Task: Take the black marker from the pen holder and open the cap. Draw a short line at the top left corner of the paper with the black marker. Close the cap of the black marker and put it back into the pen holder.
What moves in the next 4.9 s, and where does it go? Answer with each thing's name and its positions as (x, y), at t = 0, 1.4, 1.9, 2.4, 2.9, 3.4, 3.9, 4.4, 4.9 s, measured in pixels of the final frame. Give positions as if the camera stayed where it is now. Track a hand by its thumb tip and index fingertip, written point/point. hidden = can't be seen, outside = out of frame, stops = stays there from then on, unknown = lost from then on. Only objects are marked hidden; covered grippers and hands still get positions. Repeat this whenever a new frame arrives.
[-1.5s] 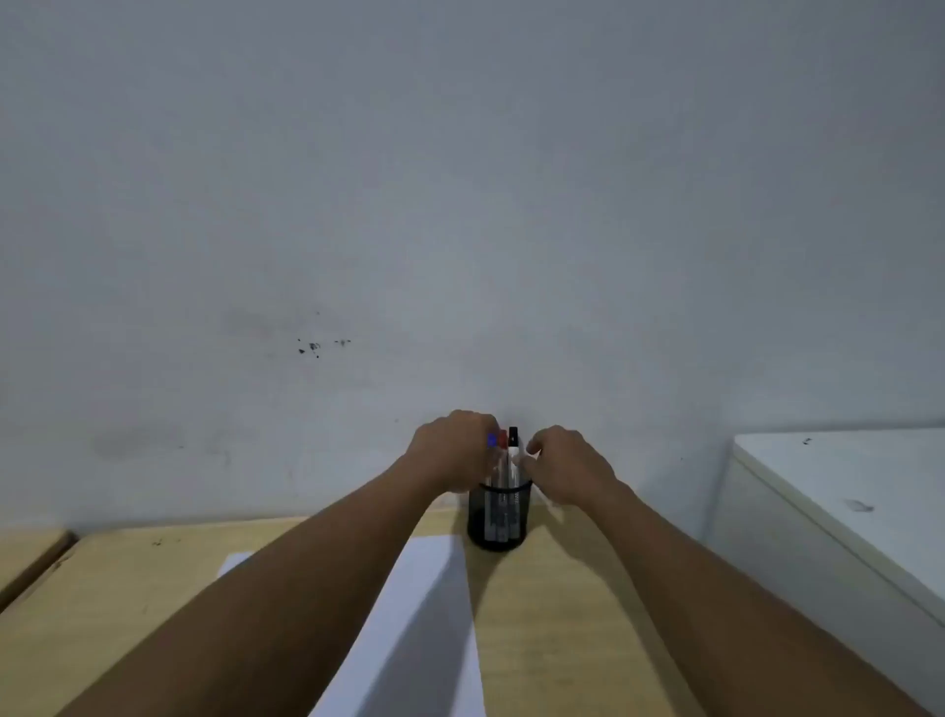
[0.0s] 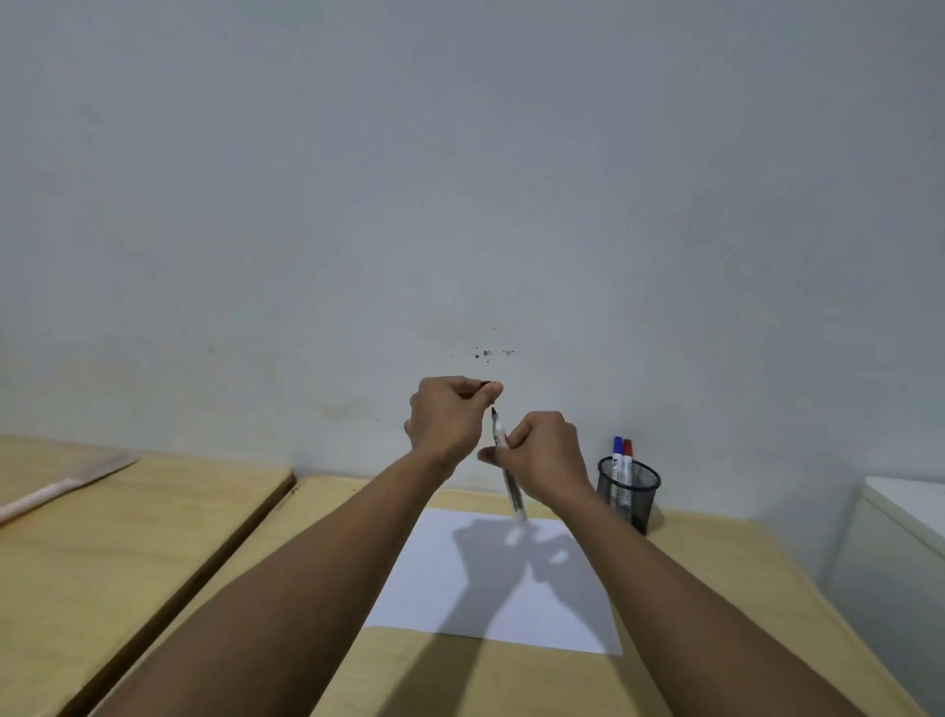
black marker: (506, 464) (499, 528) (494, 511) (487, 515) (486, 517) (516, 483) (559, 479) (635, 461) (677, 431)
black marker cap: (486, 386) (389, 511) (389, 511) (389, 511) (389, 511) (389, 511) (459, 482) (543, 447) (644, 406)
left hand: (501, 384)/(498, 395) (469, 598)/(450, 590) (480, 610)/(461, 593) (478, 609)/(454, 581) (478, 608)/(453, 585) (458, 548)/(430, 532) (459, 496)/(452, 493) (580, 480)/(566, 474) (653, 415)/(645, 403)
right hand: (479, 451)/(512, 452) (491, 516)/(483, 497) (467, 522)/(474, 535) (460, 530)/(466, 538) (459, 532)/(467, 544) (486, 488)/(484, 505) (528, 478)/(524, 493) (590, 451)/(588, 481) (653, 436)/(656, 416)

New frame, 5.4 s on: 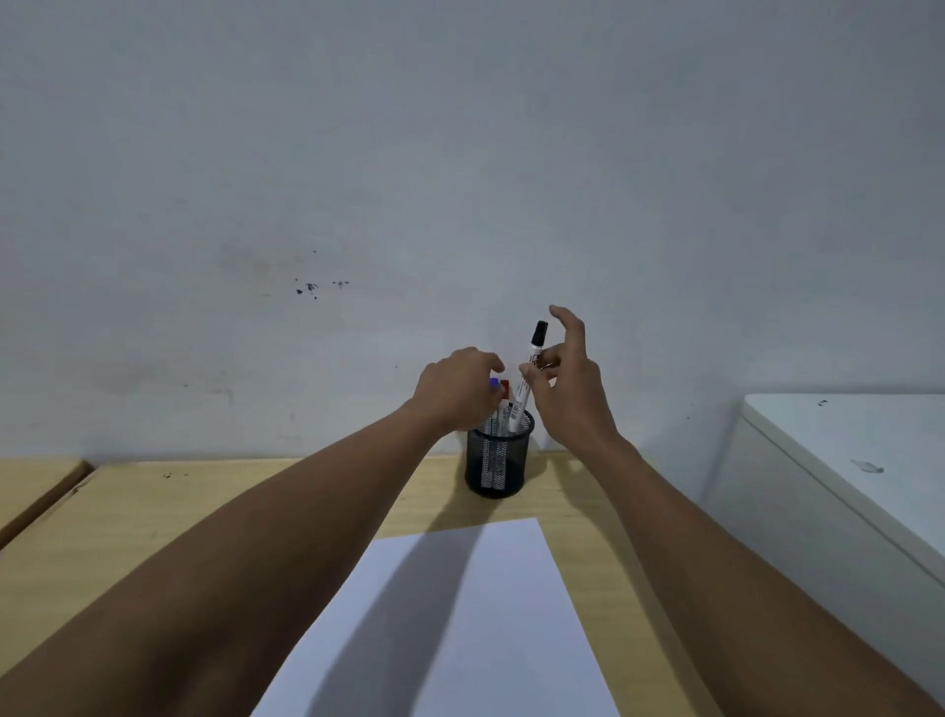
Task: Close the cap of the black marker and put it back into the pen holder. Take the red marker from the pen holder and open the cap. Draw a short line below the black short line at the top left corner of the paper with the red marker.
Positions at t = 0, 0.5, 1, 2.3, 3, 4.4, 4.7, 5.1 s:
black marker: (527, 378) (514, 425) (500, 434) stops
black marker cap: (539, 334) (516, 386) hidden (504, 386) stops
red marker: (502, 432) (502, 432) (482, 380) (383, 476) (388, 503) (326, 506) (324, 508) (348, 450)
red marker cap: (505, 389) (487, 366) (464, 336) (300, 464) (249, 532) (244, 538) stops
left hand: (504, 381)/(500, 363) (507, 379)/(501, 378) (465, 313)/(468, 323) (294, 437)/(302, 466) (245, 535)/(245, 503) (277, 599)/(270, 578) (279, 599)/(269, 579) (261, 525)/(241, 499)
right hand: (528, 363)/(548, 310) (529, 388)/(513, 371) (486, 365)/(503, 349) (318, 489)/(316, 457) (342, 522)/(344, 503) (294, 520)/(303, 545) (290, 525)/(303, 549) (314, 454)/(309, 480)

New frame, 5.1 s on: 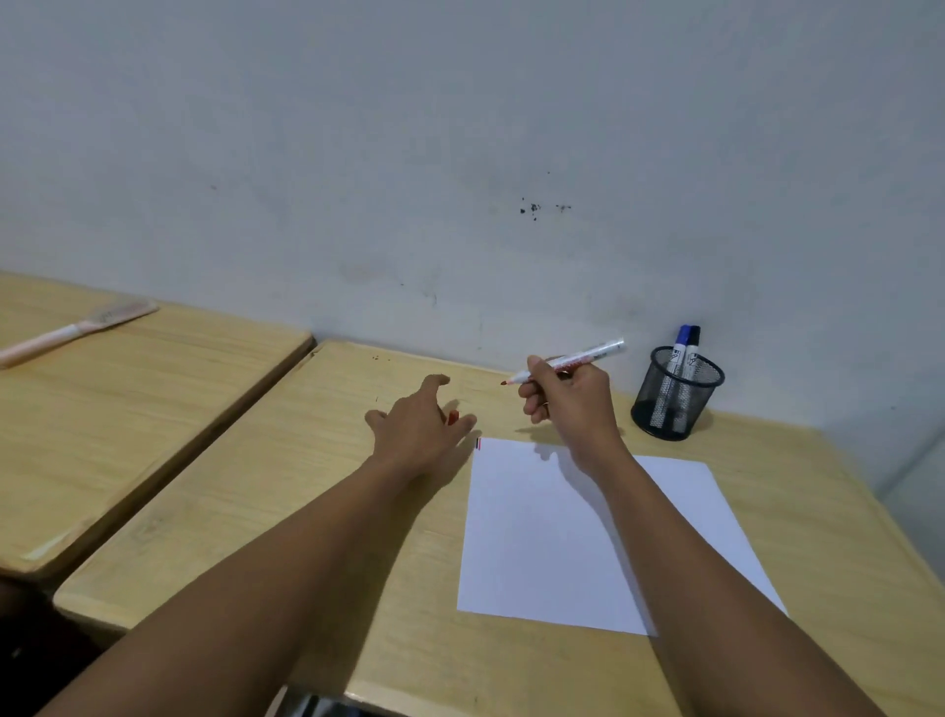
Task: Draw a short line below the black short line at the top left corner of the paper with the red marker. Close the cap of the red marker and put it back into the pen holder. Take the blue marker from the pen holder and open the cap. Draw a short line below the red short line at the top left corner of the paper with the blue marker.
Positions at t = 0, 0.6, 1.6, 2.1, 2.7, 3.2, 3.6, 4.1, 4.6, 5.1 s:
red marker: (565, 362) (709, 338) (771, 305) (735, 346) (694, 385) stops
red marker cap: (452, 417) (606, 348) (748, 262) (738, 307) (703, 340) stops
blue marker: (670, 375) (670, 375) (670, 375) (670, 375) (673, 362) (710, 267) (666, 345) (637, 381) (609, 419) (549, 404)
blue marker cap: (682, 334) (682, 334) (682, 334) (682, 334) (686, 329) (634, 240) (582, 320) (561, 361) (457, 398) (448, 418)
left hand: (473, 411)/(451, 388) (599, 362)/(603, 350) (753, 279)/(749, 247) (689, 336)/(674, 326) (686, 334)/(679, 317) (664, 233)/(646, 230) (592, 313)/(589, 313) (563, 347)/(560, 351) (467, 397)/(469, 394) (469, 437)/(440, 418)
right hand: (532, 360)/(524, 382) (657, 324)/(642, 350) (738, 287)/(746, 279) (729, 332)/(737, 296) (718, 337)/(716, 314) (690, 285)/(672, 300) (626, 319)/(619, 329) (593, 364)/(591, 359) (566, 422)/(570, 406) (509, 415)/(514, 426)

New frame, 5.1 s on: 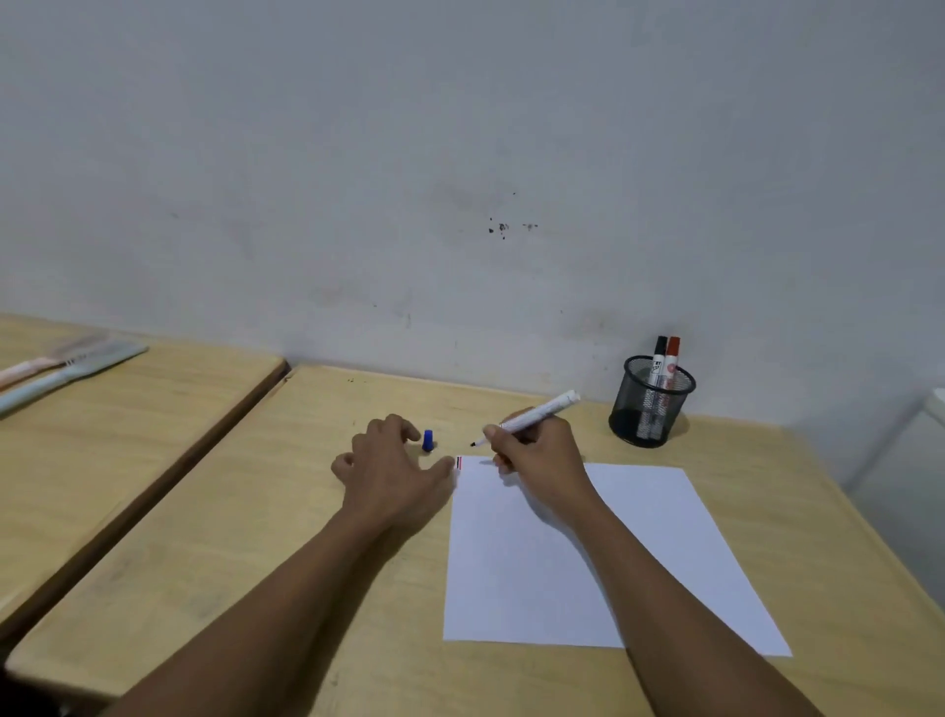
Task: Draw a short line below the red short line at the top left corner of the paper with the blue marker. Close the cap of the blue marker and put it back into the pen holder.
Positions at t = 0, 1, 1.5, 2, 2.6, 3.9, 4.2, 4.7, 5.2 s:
blue marker: (529, 417) (506, 424) (520, 411) (585, 365) (748, 294) (720, 324) (700, 347) (680, 366) (670, 384)
blue marker cap: (428, 441) (428, 441) (428, 441) (459, 412) (636, 325) (747, 275) (708, 311) (690, 331) (677, 345)
left hand: (450, 454)/(420, 437) (472, 490)/(457, 470) (468, 493)/(444, 464) (466, 408)/(460, 414) (629, 336)/(632, 324) (684, 388)/(668, 323) (678, 411)/(651, 371) (677, 396)/(659, 369) (676, 392)/(664, 361)
right hand: (489, 430)/(495, 441) (472, 435)/(479, 453) (484, 418)/(486, 436) (539, 362)/(538, 382) (656, 296)/(636, 322) (722, 308)/(747, 264) (693, 340)/(704, 296) (676, 362)/(689, 322) (682, 353)/(678, 332)

